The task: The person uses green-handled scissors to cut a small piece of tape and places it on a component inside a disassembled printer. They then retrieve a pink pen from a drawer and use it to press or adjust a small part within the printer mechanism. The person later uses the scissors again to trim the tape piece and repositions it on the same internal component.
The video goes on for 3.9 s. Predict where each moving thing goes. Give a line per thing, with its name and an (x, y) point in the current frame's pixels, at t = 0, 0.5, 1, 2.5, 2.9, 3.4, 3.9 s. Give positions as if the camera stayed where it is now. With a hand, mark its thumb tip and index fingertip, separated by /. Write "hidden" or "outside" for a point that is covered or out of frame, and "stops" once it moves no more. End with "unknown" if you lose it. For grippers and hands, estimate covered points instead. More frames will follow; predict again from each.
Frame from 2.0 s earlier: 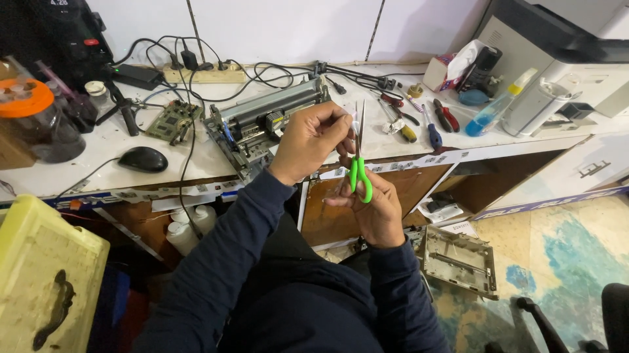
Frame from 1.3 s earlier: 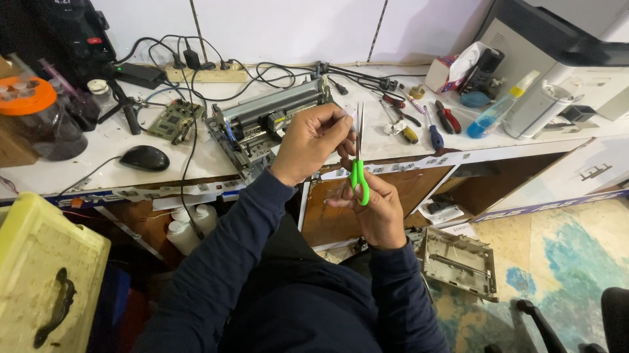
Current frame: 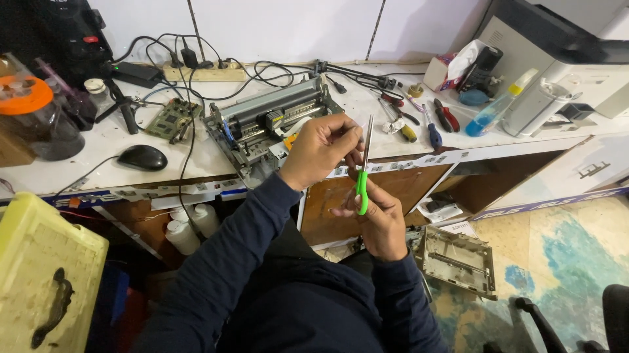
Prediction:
green-handled scissors: (364, 173) (364, 176) (362, 177) (372, 178) (412, 154) (416, 135) (418, 135)
small piece of tape: (363, 137) (364, 141) (364, 142) (368, 147) (367, 152) (370, 149) (372, 149)
left hand: (360, 131)/(365, 144) (362, 134)/(366, 147) (361, 135)/(366, 147) (366, 141)/(371, 151) (362, 146)/(372, 152) (365, 145)/(376, 152) (368, 144)/(369, 151)
right hand: (358, 198)/(356, 173) (356, 202)/(356, 176) (354, 203)/(354, 178) (364, 202)/(363, 178) (381, 166)/(396, 148) (382, 148)/(404, 131) (381, 152)/(407, 134)

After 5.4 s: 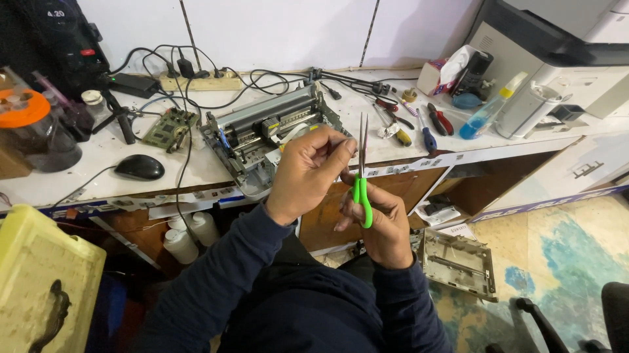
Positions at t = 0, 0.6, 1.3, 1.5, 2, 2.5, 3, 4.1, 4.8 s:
green-handled scissors: (362, 179) (361, 179) (381, 175) (369, 181) (361, 183) (359, 183) (359, 183) (356, 184) (384, 159)
small piece of tape: (357, 149) (356, 148) (356, 152) (356, 151) (354, 153) (353, 152) (353, 152) (351, 153) (343, 147)
left hand: (351, 141)/(353, 151) (351, 141)/(354, 152) (353, 144)/(354, 156) (353, 144)/(354, 156) (352, 148)/(352, 160) (350, 145)/(352, 158) (350, 146)/(351, 159) (347, 146)/(349, 159) (336, 142)/(345, 151)
right hand: (354, 209)/(344, 178) (354, 208)/(344, 178) (367, 202)/(358, 173) (362, 209)/(350, 178) (354, 214)/(345, 183) (354, 214)/(345, 186) (353, 215)/(345, 184) (346, 213)/(343, 184) (371, 176)/(372, 164)

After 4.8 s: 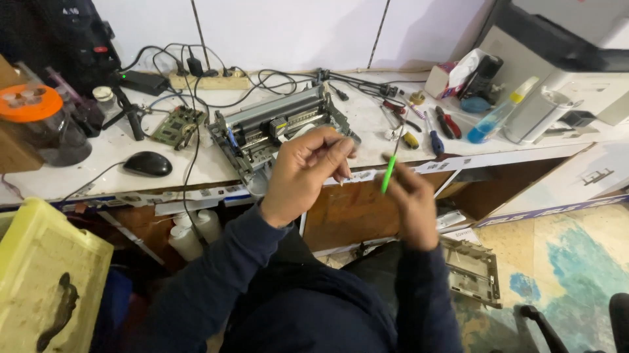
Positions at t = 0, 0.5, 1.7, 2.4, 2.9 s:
green-handled scissors: (393, 160) (382, 140) hidden (351, 111) (351, 111)
small piece of tape: (354, 147) (305, 99) (285, 88) (289, 128) (287, 130)
left hand: (347, 142)/(355, 151) (296, 112)/(305, 103) (281, 84)/(280, 84) (262, 112)/(265, 116) (270, 126)/(270, 126)
right hand: (379, 177)/(380, 165) (388, 145)/(401, 134) (296, 96)/(293, 94) (291, 123)/(300, 127) (288, 126)/(297, 129)

